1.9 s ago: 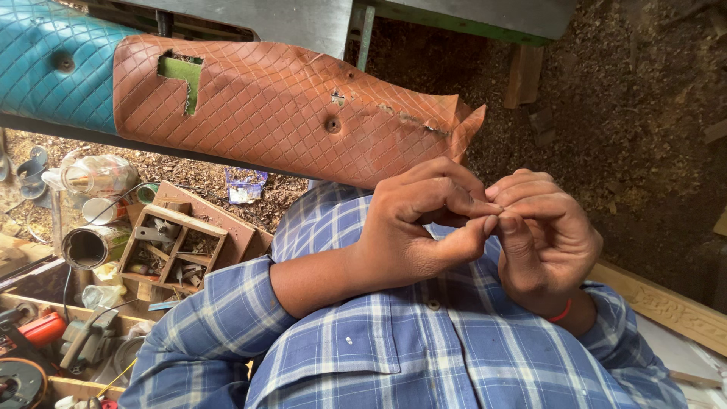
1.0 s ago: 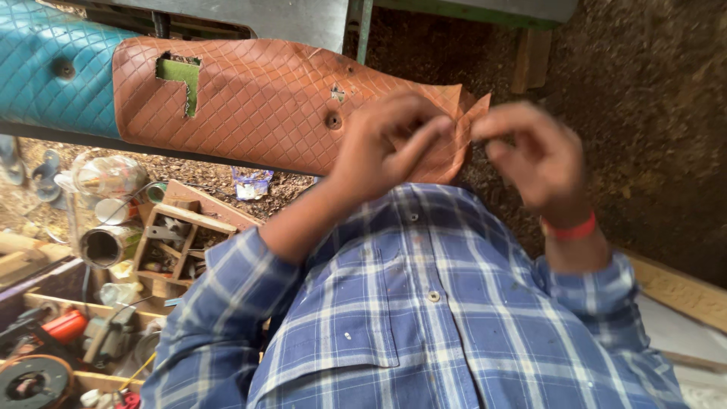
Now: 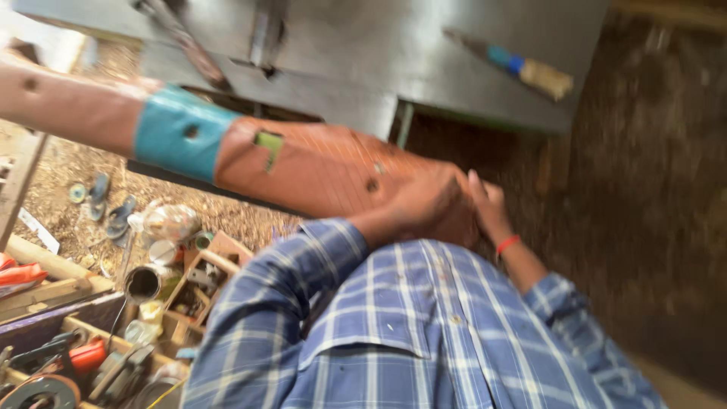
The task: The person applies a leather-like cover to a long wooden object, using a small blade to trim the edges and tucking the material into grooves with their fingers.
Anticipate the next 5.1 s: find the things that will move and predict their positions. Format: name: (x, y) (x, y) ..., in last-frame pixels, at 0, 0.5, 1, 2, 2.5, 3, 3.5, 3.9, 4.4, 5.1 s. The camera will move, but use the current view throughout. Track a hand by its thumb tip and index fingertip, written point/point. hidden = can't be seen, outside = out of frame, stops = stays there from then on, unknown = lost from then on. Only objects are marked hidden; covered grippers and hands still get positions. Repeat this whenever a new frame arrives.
left hand: (453, 195)/(451, 191) (455, 219)/(457, 209) (455, 219)/(462, 214) (460, 206)/(456, 201) (460, 204)/(457, 200) (458, 207)/(458, 201) (465, 198)/(454, 200) (461, 187)/(454, 185) (471, 188)/(462, 184) (463, 191)/(475, 186)
right hand: (473, 179)/(470, 200) (470, 183)/(467, 206) (472, 191)/(463, 204) (475, 188)/(471, 173) (475, 191)/(471, 198) (473, 190)/(471, 193) (475, 192)/(468, 192) (474, 178)/(469, 177) (478, 177)/(473, 175) (479, 179)/(477, 179)

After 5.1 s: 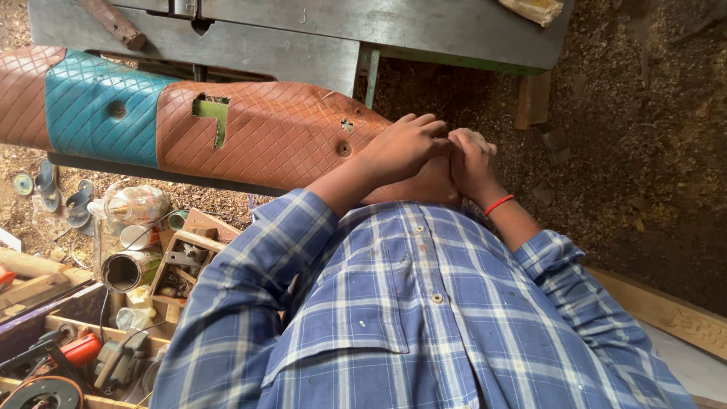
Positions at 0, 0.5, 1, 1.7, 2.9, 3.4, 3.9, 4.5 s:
chisel with wooden handle and blue tape: (517, 5) (517, 5) hidden hidden hidden outside (508, 133) (486, 181)
left hand: (437, 157)/(449, 150) (408, 134)/(415, 116) (380, 101)/(377, 73) (379, 109)/(393, 69) (400, 119)/(392, 91) (401, 121)/(390, 103) (409, 130)/(409, 100) (483, 163)/(468, 153)
right hand: (452, 139)/(450, 139) (448, 148)/(452, 135) (447, 137)/(449, 140) (444, 142)/(446, 141) (484, 125)/(507, 96) (479, 12)/(495, 5) (522, 189)/(528, 167) (476, 220)/(493, 191)

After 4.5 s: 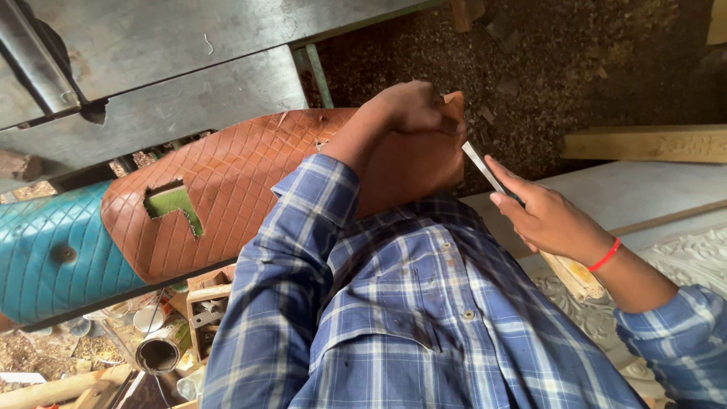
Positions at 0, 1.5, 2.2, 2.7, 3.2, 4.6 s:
chisel with wooden handle and blue tape: (527, 216) (510, 212) (513, 203) (535, 200) (539, 193) (541, 197)
left hand: (460, 128)/(433, 118) (461, 116)/(432, 118) (453, 114)/(411, 117) (443, 109)/(404, 134) (437, 103)/(401, 109) (422, 109)/(394, 142)
right hand: (491, 199)/(489, 156) (483, 195)/(476, 155) (493, 192)/(479, 157) (496, 186)/(480, 152) (504, 181)/(482, 152) (502, 183)/(486, 150)

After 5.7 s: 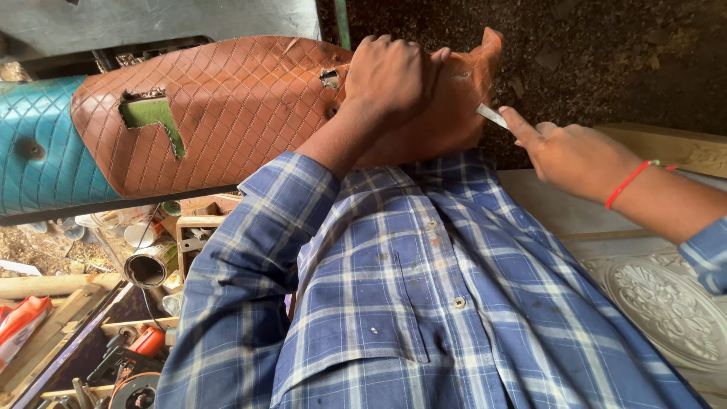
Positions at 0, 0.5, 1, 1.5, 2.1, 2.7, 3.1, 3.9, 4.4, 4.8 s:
chisel with wooden handle and blue tape: (551, 161) (548, 153) (558, 174) (551, 157) (553, 159) (491, 207) (468, 204) (450, 192) (437, 181) (489, 202)
left hand: (445, 53)/(407, 84) (445, 53)/(408, 84) (442, 51)/(404, 86) (445, 54)/(408, 86) (446, 55)/(407, 85) (462, 66)/(413, 77) (463, 57)/(417, 67) (455, 59)/(418, 76) (449, 54)/(417, 71) (457, 55)/(419, 61)
right hand: (529, 152)/(509, 109) (528, 146)/(506, 106) (510, 151)/(505, 113) (522, 150)/(507, 110) (514, 153)/(503, 110) (481, 162)/(462, 153) (474, 154)/(460, 143) (463, 142)/(449, 139) (453, 131)/(444, 139) (486, 160)/(494, 139)

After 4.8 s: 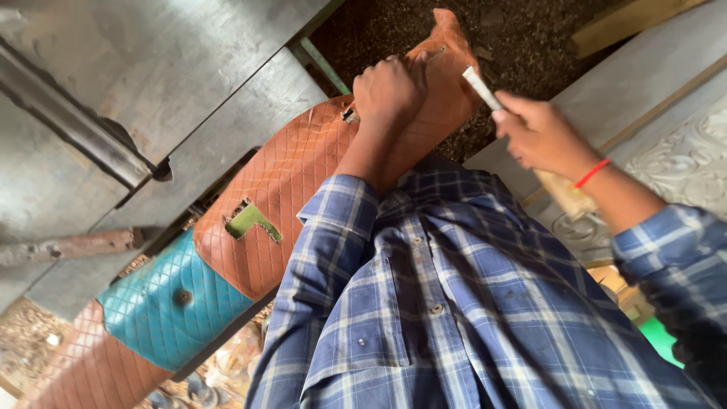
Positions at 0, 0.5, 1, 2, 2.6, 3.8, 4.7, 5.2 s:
chisel with wooden handle and blue tape: (526, 142) (555, 79) (556, 63) (577, 34) (572, 51) (573, 53) (543, 61) (523, 62)
left hand: (423, 54)/(399, 79) (424, 43)/(396, 62) (416, 46)/(388, 65) (411, 40)/(403, 79) (408, 46)/(402, 83) (408, 53)/(404, 92) (403, 55)/(396, 93) (399, 56)/(395, 99)
right hand: (499, 111)/(495, 92) (524, 77)/(508, 54) (521, 66)/(500, 50) (524, 58)/(504, 53) (521, 66)/(504, 57) (522, 71)/(505, 62) (509, 75)/(490, 63) (497, 75)/(482, 65)

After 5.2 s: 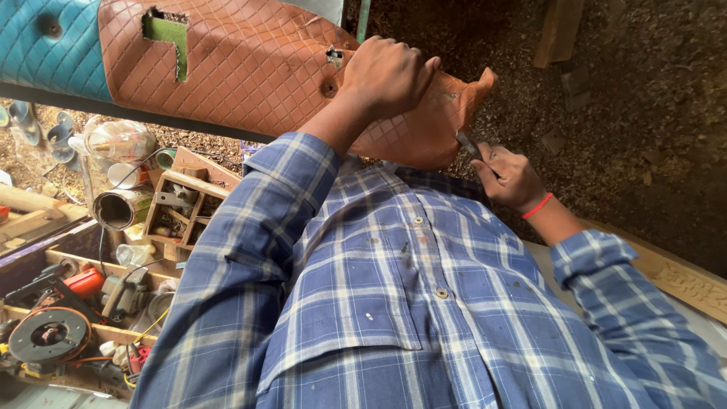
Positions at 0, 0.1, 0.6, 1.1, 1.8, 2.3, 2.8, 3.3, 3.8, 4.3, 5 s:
chisel with wooden handle and blue tape: (496, 174) (492, 170) (538, 70) outside hidden hidden hidden hidden outside stops
left hand: (437, 60)/(399, 87) (437, 61)/(399, 87) (431, 58)/(399, 78) (421, 87)/(394, 102) (445, 43)/(421, 55) (459, 45)/(433, 60) (455, 46)/(432, 61) (457, 42)/(435, 56) (445, 33)/(424, 55) (439, 48)/(419, 72) (441, 50)/(424, 71)
right hand: (475, 163)/(475, 145) (475, 159)/(475, 140) (523, 49)/(532, 25) outside (484, 100)/(486, 96) (478, 117)/(486, 119) (481, 123)/(484, 127) (499, 126)/(491, 113) (496, 112)/(480, 103) (496, 124)/(478, 105) (485, 120)/(497, 119)

